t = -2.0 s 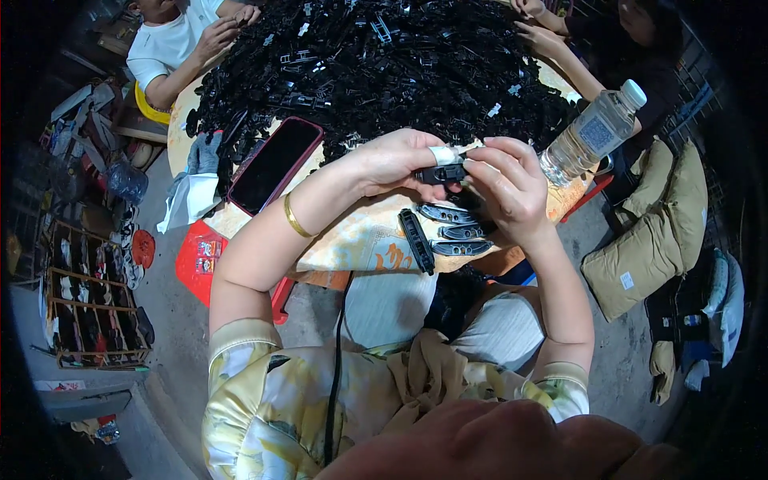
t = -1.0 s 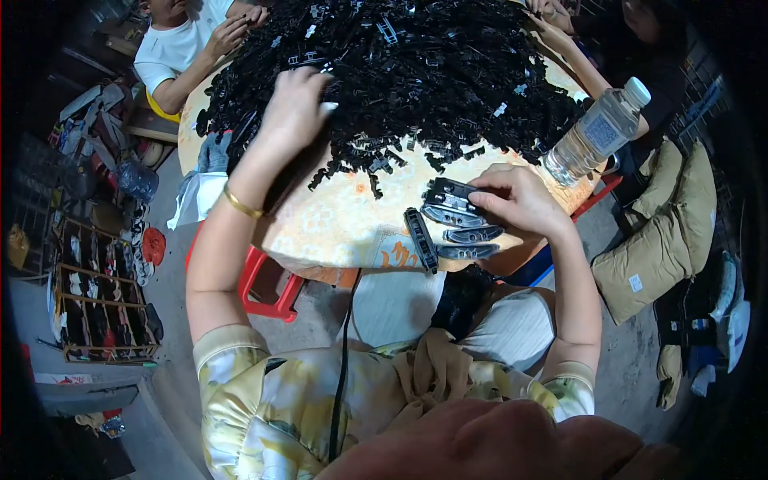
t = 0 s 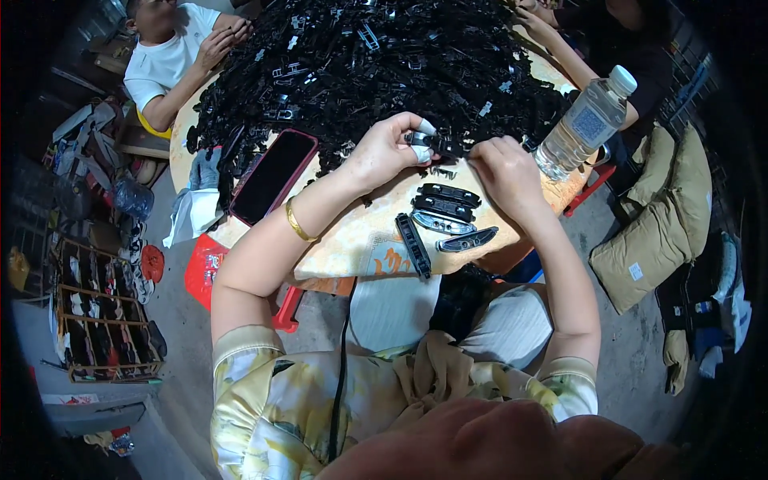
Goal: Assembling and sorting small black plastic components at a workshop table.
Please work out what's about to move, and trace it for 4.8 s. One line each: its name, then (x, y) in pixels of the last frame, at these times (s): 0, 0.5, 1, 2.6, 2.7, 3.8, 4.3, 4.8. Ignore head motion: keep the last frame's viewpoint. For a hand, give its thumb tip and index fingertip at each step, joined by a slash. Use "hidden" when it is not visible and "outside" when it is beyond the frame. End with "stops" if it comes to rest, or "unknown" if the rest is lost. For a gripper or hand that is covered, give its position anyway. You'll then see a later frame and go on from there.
black hair clip: (426, 142) (435, 153) (443, 165) (453, 213) stops
left hand: (431, 152)/(432, 134) (439, 164)/(442, 145) (443, 179)/(442, 156) (395, 78)/(401, 58) (395, 80)/(400, 57) (447, 168)/(449, 148) (444, 161)/(443, 140) (447, 169)/(444, 143)
right hand: (477, 162)/(479, 155) (467, 170)/(464, 159) (456, 181)/(461, 156) (467, 177)/(471, 168) (468, 179)/(472, 170) (462, 163)/(470, 145) (468, 172)/(464, 157) (458, 177)/(459, 151)

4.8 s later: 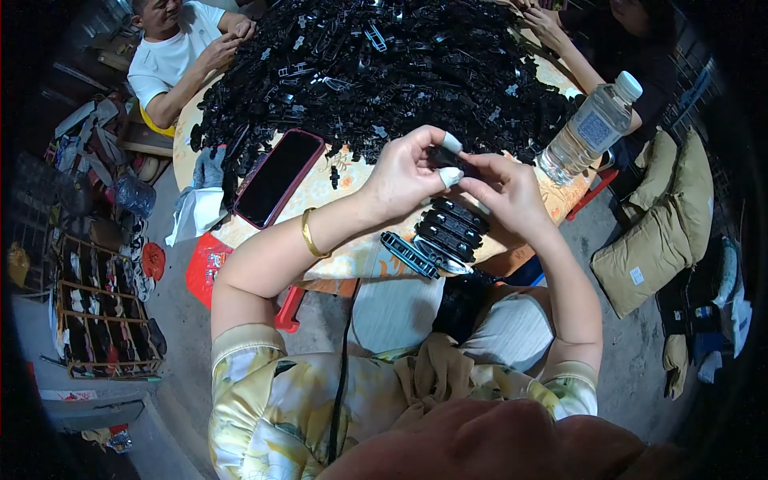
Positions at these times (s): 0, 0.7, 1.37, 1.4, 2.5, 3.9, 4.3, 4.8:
black hair clip: (452, 161) (458, 204) stops
black hair clip: hidden hidden (484, 152) (484, 153) (469, 164) (468, 200) stops
black hair clip: hidden hidden hidden hidden hidden (444, 108) (469, 160) (460, 150)
left hand: (456, 171)/(453, 146) (375, 65)/(353, 48) (457, 146)/(463, 139) (458, 151)/(465, 144) (464, 176)/(469, 153) (437, 106)/(437, 97) (467, 170)/(473, 161) (461, 167)/(468, 147)
right hand: (466, 179)/(468, 154) (471, 176)/(473, 165) (497, 158)/(498, 146) (497, 157)/(498, 145) (477, 180)/(481, 159) (485, 162)/(491, 147) (484, 165)/(488, 153) (485, 171)/(483, 158)

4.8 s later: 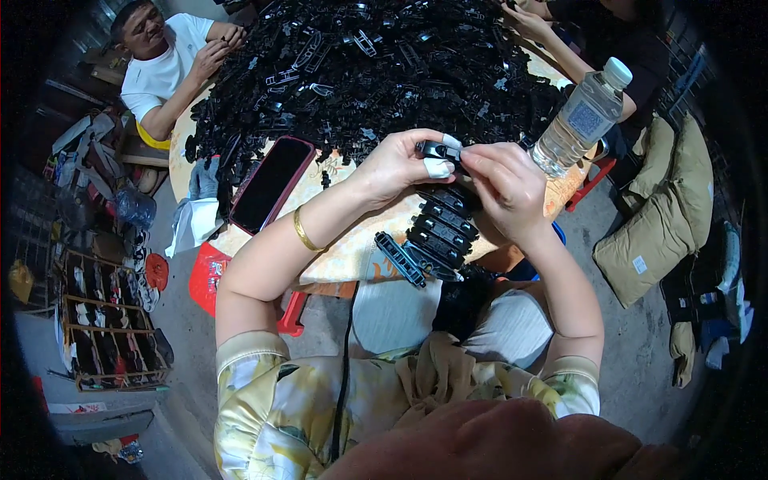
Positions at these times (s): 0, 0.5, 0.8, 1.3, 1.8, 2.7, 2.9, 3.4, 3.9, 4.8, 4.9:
black hair clip: (439, 151) (446, 159) (456, 153) (452, 183) (449, 198) stops
black hair clip: hidden hidden hidden hidden (418, 119) (443, 147) (451, 159) (453, 189) hidden hidden hidden
black hair clip: hidden hidden hidden hidden (303, 60) (303, 60) (303, 60) (304, 55) (319, 46) (445, 143) (449, 140)
left hand: (448, 166)/(455, 145) (451, 176)/(455, 151) (433, 117)/(426, 91) (345, 40)/(334, 27) (421, 130)/(423, 111) (446, 159)/(450, 140) (451, 171)/(454, 142) (306, 62)/(296, 50) (325, 60)/(309, 43) (450, 159)/(456, 136) (450, 152)/(457, 134)
right hand: (472, 168)/(469, 156) (458, 175)/(463, 155) (469, 174)/(468, 159) (455, 170)/(452, 157) (472, 151)/(473, 143) (467, 164)/(470, 140) (463, 174)/(468, 149) (467, 178)/(466, 173) (463, 169)/(472, 162) (474, 156)/(474, 145) (479, 153)/(478, 142)

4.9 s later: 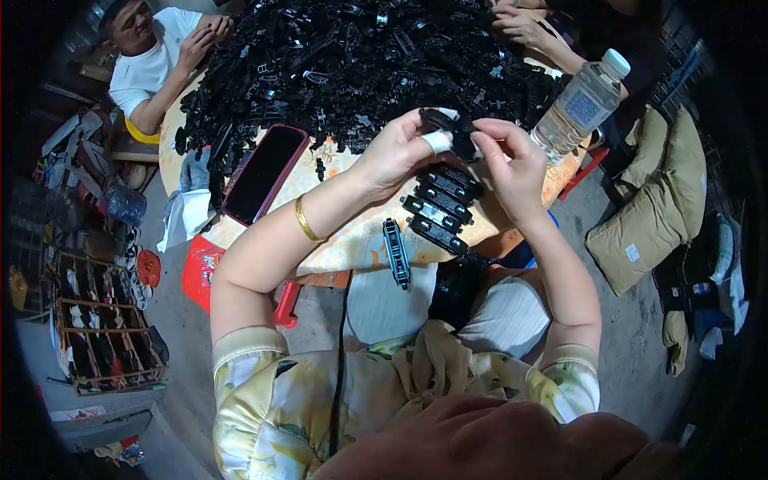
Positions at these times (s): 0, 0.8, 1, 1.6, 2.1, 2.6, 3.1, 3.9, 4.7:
black hair clip: (456, 179) hidden hidden (441, 187) hidden hidden hidden hidden hidden
black hair clip: (448, 126) (437, 163) (444, 156) (441, 174) hidden hidden hidden hidden hidden
black hair clip: hidden hidden hidden hidden hidden hidden (378, 53) (432, 140) (437, 136)
left hand: (447, 138)/(455, 120) (439, 146)/(455, 151) (443, 172)/(450, 150) (379, 249)/(388, 210) (472, 277)/(490, 265) (330, 60)/(327, 46) (368, 67)/(366, 48) (441, 155)/(448, 135) (443, 145)/(445, 124)
right hand: (477, 139)/(476, 128) (467, 166)/(464, 152) (459, 171)/(460, 146) (444, 232)/(437, 166) (510, 284)/(507, 240) (425, 216)/(417, 188) (433, 159)/(428, 147) (457, 144)/(455, 132) (466, 160)/(458, 144)

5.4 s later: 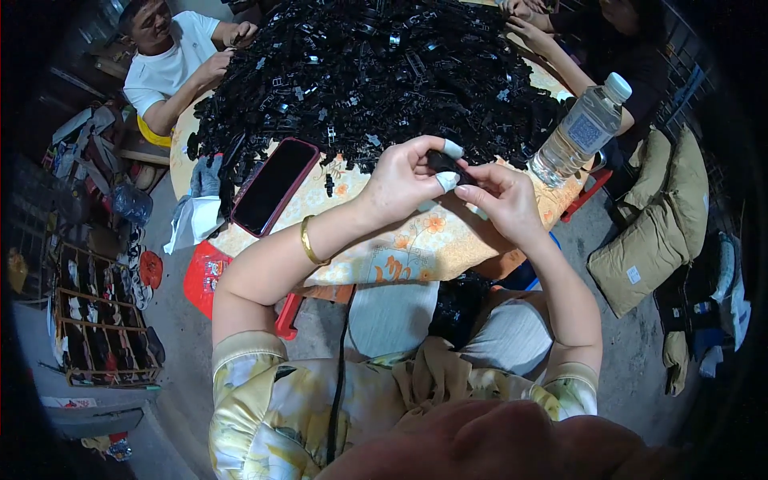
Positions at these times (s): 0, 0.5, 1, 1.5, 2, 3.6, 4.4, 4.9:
black hair clip: (450, 167) (450, 220) stops
black hair clip: hidden hidden (442, 104) (448, 185) (447, 179) (455, 185) (458, 210) (458, 210)
left hand: (454, 180)/(456, 152) (386, 70)/(402, 61) (434, 115)/(428, 101) (447, 200)/(456, 182) (454, 199)/(458, 182) (445, 196)/(456, 179) (439, 139)/(451, 136) (436, 143)/(448, 134)
right hand: (459, 192)/(459, 174) (469, 171)/(474, 159) (472, 178)/(481, 171) (489, 167)/(489, 157) (468, 186)/(475, 169) (471, 198)/(471, 174) (492, 174)/(495, 165) (487, 174)/(494, 165)

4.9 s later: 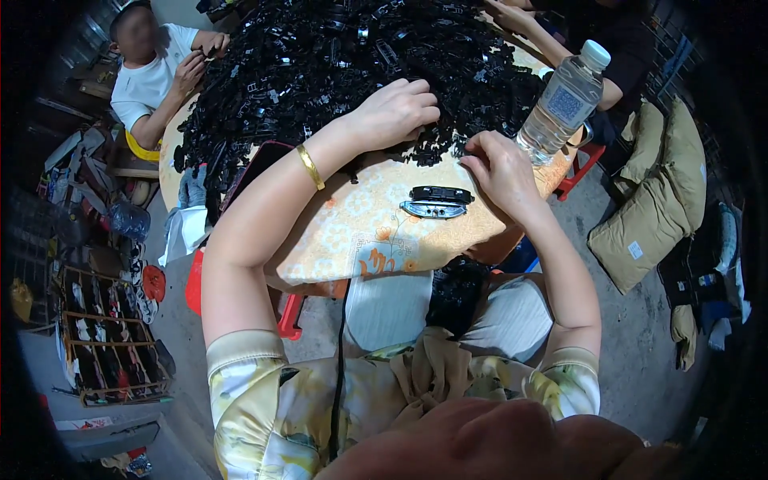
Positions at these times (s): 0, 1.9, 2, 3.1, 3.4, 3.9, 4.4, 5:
black hair clip: (433, 209) (433, 209) (433, 209) (433, 209) (433, 209) (433, 209) (433, 209) (438, 241)
black hair clip: (440, 194) (440, 194) (440, 194) (440, 194) (440, 194) (440, 194) (440, 194) (450, 231)
black hair clip: hidden (432, 145) (432, 145) (452, 179) (452, 179) (452, 179) (452, 179) (452, 213)
black hair clip: hidden hidden hidden (417, 89) (440, 145) (438, 137) (444, 147) (470, 194)
left hand: (414, 130)/(425, 120) (442, 148)/(442, 127) (442, 149)/(443, 129) (419, 99)/(413, 78) (443, 153)/(447, 127) (442, 149)/(446, 124) (444, 156)/(446, 131) (440, 243)/(457, 195)
right hand: (468, 157)/(475, 147) (453, 155)/(457, 137) (452, 160)/(454, 142) (473, 141)/(474, 129) (469, 145)/(471, 134) (464, 149)/(465, 137) (451, 166)/(450, 143) (456, 176)/(462, 172)

